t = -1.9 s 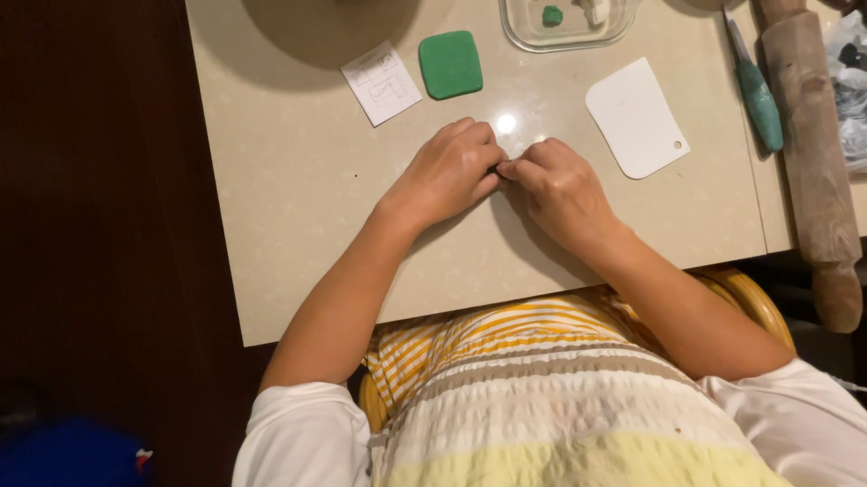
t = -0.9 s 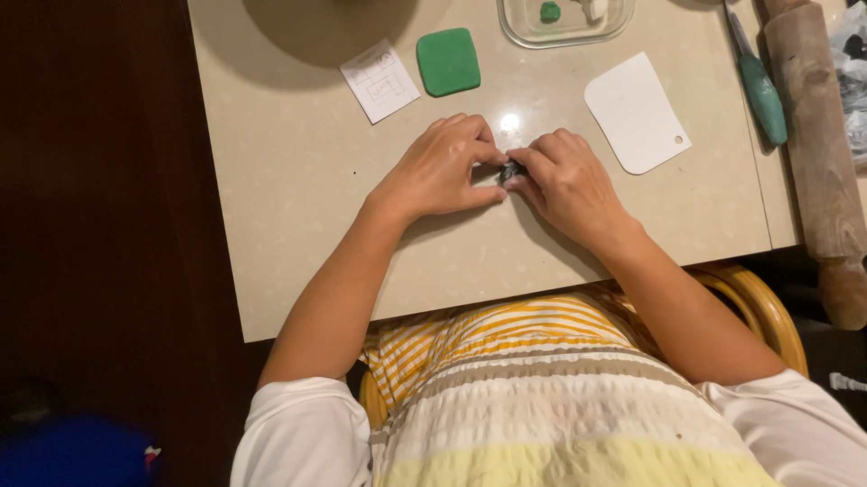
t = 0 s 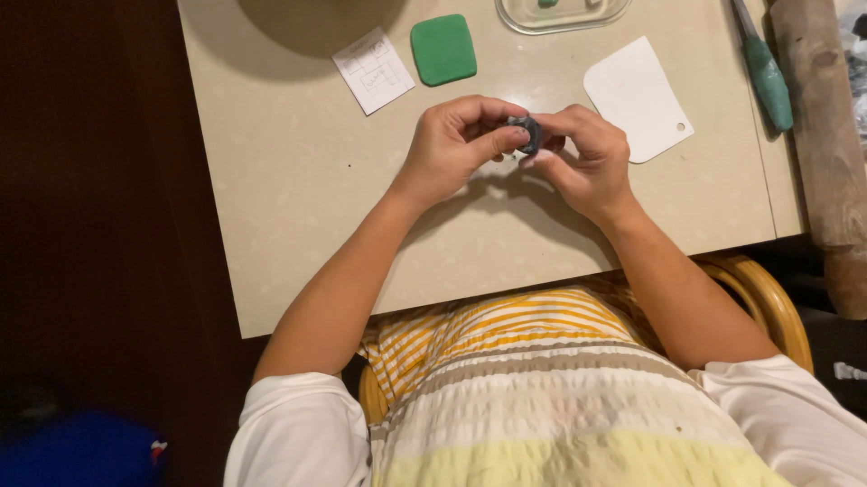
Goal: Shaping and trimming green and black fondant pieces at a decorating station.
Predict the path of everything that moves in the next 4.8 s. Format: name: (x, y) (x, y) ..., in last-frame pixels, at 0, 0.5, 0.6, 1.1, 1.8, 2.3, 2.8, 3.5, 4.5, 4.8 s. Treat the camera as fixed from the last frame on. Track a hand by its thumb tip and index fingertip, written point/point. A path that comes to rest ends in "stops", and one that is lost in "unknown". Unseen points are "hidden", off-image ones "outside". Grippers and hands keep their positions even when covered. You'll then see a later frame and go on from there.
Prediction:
black fondant lump: (526, 134) (520, 135) (517, 131) (524, 130) (522, 133) (532, 143) (521, 129) (490, 135) (518, 134) (523, 139)
left hand: (519, 136)/(524, 117) (524, 153)/(530, 131) (518, 139)/(527, 129) (525, 153)/(533, 107) (523, 148)/(533, 115) (530, 163)/(542, 118) (509, 132)/(522, 84) (490, 107)/(503, 129) (503, 129)/(537, 103) (520, 160)/(516, 79)
right hand: (525, 161)/(532, 124) (531, 149)/(532, 121) (524, 147)/(526, 119) (541, 122)/(541, 112) (526, 153)/(541, 140) (525, 149)/(545, 132) (526, 142)/(526, 114) (514, 156)/(555, 129) (507, 161)/(527, 117) (518, 150)/(529, 118)

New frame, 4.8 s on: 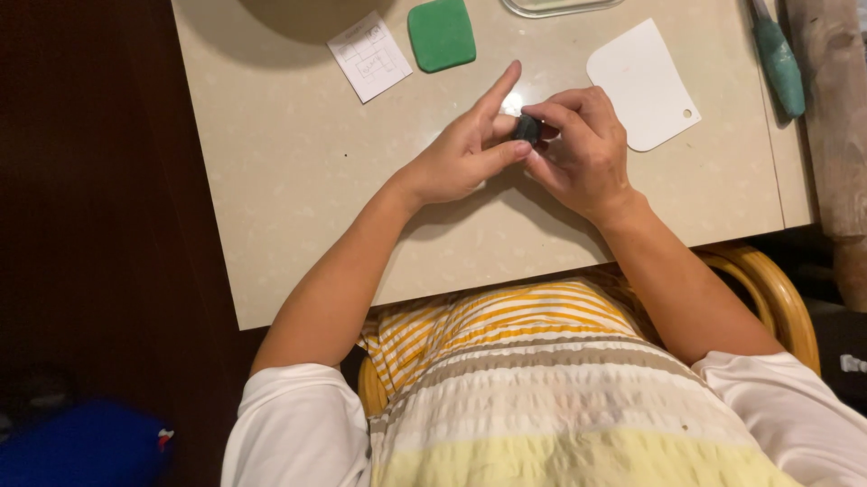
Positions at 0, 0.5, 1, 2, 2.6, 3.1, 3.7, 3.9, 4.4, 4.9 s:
black fondant lump: (527, 130) (525, 128) (521, 145) (520, 138) (523, 135) (553, 102) (543, 111) (489, 113) (526, 116) (555, 134)
left hand: (523, 151)/(520, 67) (523, 137)/(537, 113) (512, 132)/(535, 140) (526, 154)/(537, 141) (525, 140)/(545, 137) (510, 118)/(507, 55) (486, 97)/(493, 71) (480, 92)/(488, 68) (483, 99)/(490, 80) (488, 100)/(493, 80)
right hand: (522, 141)/(533, 108) (531, 134)/(529, 113) (509, 164)/(518, 118) (518, 163)/(525, 124) (518, 157)/(551, 127) (561, 110)/(574, 102) (541, 123)/(558, 111) (506, 119)/(499, 99) (546, 117)/(531, 103) (562, 151)/(558, 133)

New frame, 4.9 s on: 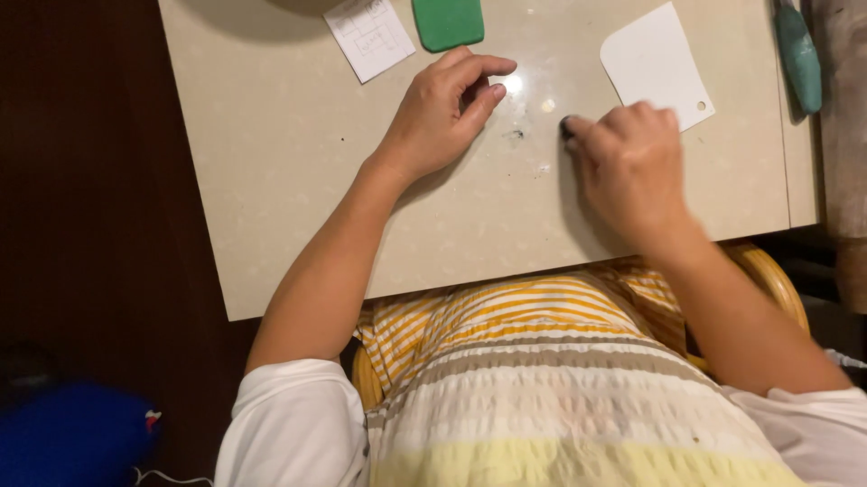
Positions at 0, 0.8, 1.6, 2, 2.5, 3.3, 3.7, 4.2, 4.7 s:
black fondant lump: (568, 129) (548, 119) (548, 123) (551, 120) (550, 117) (542, 129) (528, 94) (527, 108) (515, 204)
left hand: (501, 91)/(507, 70) (535, 125)/(535, 116) (533, 132)/(546, 121) (537, 135)/(551, 118) (536, 137)/(552, 93) (542, 150)/(564, 105) (508, 98)/(544, 75) (518, 120)/(544, 80) (506, 227)/(520, 171)
right hand: (574, 146)/(571, 128) (570, 133)/(564, 110) (549, 141)/(553, 103) (572, 119)/(565, 115) (561, 120)/(580, 102) (555, 124)/(564, 122) (547, 134)/(540, 82) (571, 149)/(573, 105) (614, 154)/(628, 101)

